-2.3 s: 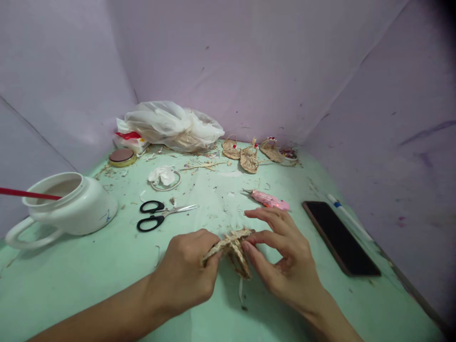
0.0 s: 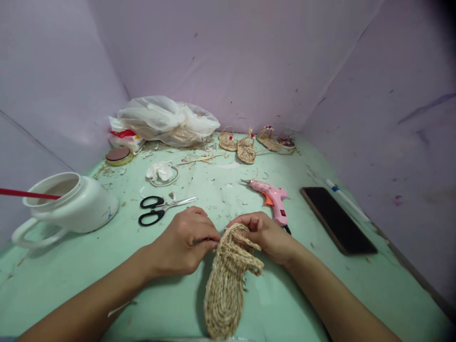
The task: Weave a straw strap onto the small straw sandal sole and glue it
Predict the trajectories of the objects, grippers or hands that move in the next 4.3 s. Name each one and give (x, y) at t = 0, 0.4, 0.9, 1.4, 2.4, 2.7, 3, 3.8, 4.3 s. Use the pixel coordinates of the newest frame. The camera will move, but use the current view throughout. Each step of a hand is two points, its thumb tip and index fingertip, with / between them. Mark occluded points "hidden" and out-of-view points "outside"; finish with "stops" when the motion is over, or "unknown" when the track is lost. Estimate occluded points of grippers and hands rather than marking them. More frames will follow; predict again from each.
woven straw sandal with braided straps: (229, 277) (230, 281) (234, 285) (235, 288) (232, 275) (227, 253) (231, 253) (228, 242) (234, 251)
left hand: (215, 242)/(221, 250) (212, 245)/(218, 253) (211, 222)/(212, 224) (225, 239)/(222, 240) (216, 218)/(214, 207) (222, 242)/(215, 239) (223, 242)/(217, 241) (223, 229)/(211, 229) (222, 242)/(214, 246)
right hand: (232, 237)/(226, 232) (231, 243)/(227, 240) (231, 245)/(228, 233) (228, 237)/(231, 235) (232, 227)/(236, 226) (235, 216)/(236, 217) (249, 206)/(239, 198) (249, 214)/(247, 215) (255, 207)/(249, 200)

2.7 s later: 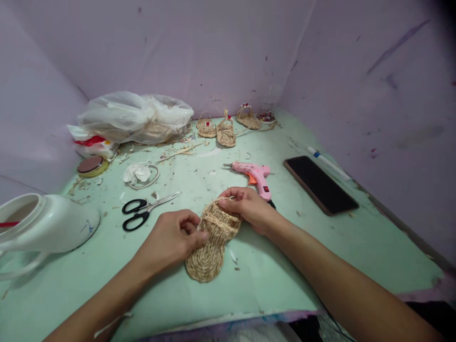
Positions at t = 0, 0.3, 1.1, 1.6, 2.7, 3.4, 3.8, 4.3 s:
woven straw sandal with braided straps: (212, 240) (214, 240) (210, 229) (220, 237) (213, 240) (211, 230) (221, 232) (222, 234)
left hand: (207, 231)/(201, 229) (207, 231)/(202, 231) (205, 218)/(194, 220) (209, 231)/(201, 236) (207, 215)/(202, 215) (195, 210)/(196, 209) (198, 214)/(193, 192) (206, 218)/(211, 203)
right hand: (218, 203)/(219, 204) (227, 190)/(217, 184) (229, 198)/(228, 200) (234, 190)/(228, 185) (214, 203)/(216, 207) (217, 223)/(215, 187) (225, 209)/(217, 193) (225, 213)/(216, 191)

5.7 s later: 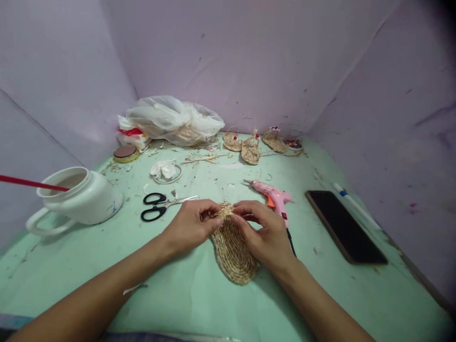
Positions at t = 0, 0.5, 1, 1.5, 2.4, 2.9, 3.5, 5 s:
woven straw sandal with braided straps: (232, 244) (233, 244) (225, 237) (229, 235) (229, 239) (231, 234) (225, 232) (235, 232)
left hand: (221, 221)/(223, 220) (226, 218)/(230, 215) (218, 215)/(220, 207) (215, 213)/(214, 204) (219, 217)/(218, 208) (216, 215)/(214, 206) (213, 209)/(208, 196) (211, 206)/(212, 189)
right hand: (235, 216)/(233, 214) (234, 217)/(233, 213) (240, 224)/(237, 213) (240, 220)/(246, 211) (245, 226)/(259, 214) (244, 217)/(250, 204) (232, 223)/(238, 207) (244, 217)/(254, 208)

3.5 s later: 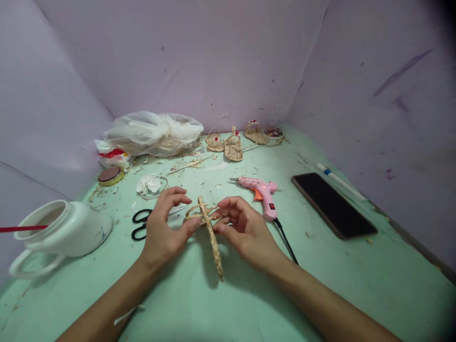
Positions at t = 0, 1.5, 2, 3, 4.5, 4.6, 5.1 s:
woven straw sandal with braided straps: (211, 237) (222, 235) (222, 224) (225, 236) (224, 237) stops
left hand: (196, 216)/(190, 204) (193, 214)/(191, 198) (213, 230)/(208, 221) (212, 225)/(209, 226) (208, 228)/(208, 206) (208, 228)/(208, 208) (207, 224)/(210, 207)
right hand: (215, 227)/(220, 209) (229, 218)/(237, 207) (239, 214)/(236, 200) (218, 222)/(226, 209) (220, 227)/(220, 201) (220, 226)/(219, 201) (228, 217)/(229, 210)

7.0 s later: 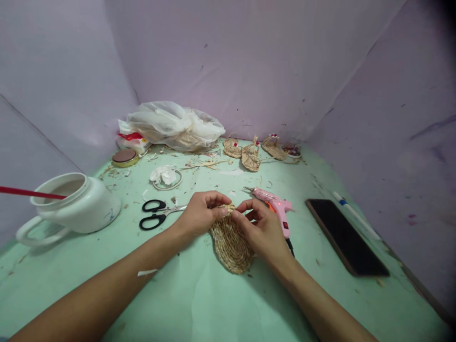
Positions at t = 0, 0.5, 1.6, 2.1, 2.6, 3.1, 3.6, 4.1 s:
left hand: (232, 213)/(232, 205) (225, 214)/(230, 208) (223, 210)/(229, 209) (224, 208)/(227, 207) (224, 211)/(229, 208) (210, 212)/(215, 207) (209, 210)/(215, 214) (213, 211)/(218, 208)
right hand: (233, 212)/(238, 214) (230, 210)/(230, 208) (244, 205)/(242, 203) (336, 214)/(326, 214) (232, 214)/(231, 214) (231, 214)/(233, 212) (231, 211)/(233, 208) (230, 211)/(230, 207)

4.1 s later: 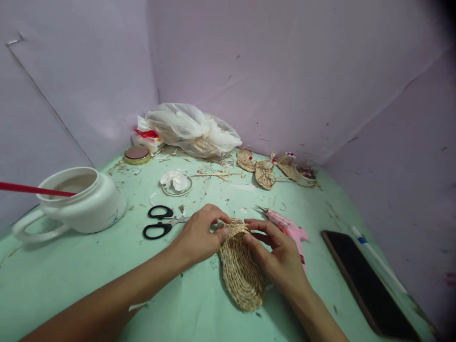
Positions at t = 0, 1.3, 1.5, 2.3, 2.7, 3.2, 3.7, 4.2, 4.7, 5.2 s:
woven straw sandal with braided straps: (240, 264) (243, 268) (243, 267) (247, 259) (242, 270) (244, 279) (227, 279) (221, 281) (230, 302) (227, 294)
left hand: (225, 230)/(231, 227) (237, 229)/(240, 225) (226, 236)/(223, 223) (245, 261)/(245, 247) (237, 267)/(248, 257) (247, 269)/(247, 251) (235, 263)/(237, 248) (228, 258)/(233, 246) (251, 278)/(275, 278) (242, 259)/(257, 260)
right hand: (246, 235)/(246, 229) (247, 239)/(242, 227) (251, 244)/(246, 230) (262, 260)/(258, 234) (268, 294)/(262, 278) (277, 292)/(274, 284) (268, 318)/(232, 296) (272, 281)/(239, 277) (263, 282)/(253, 300) (247, 282)/(231, 259)

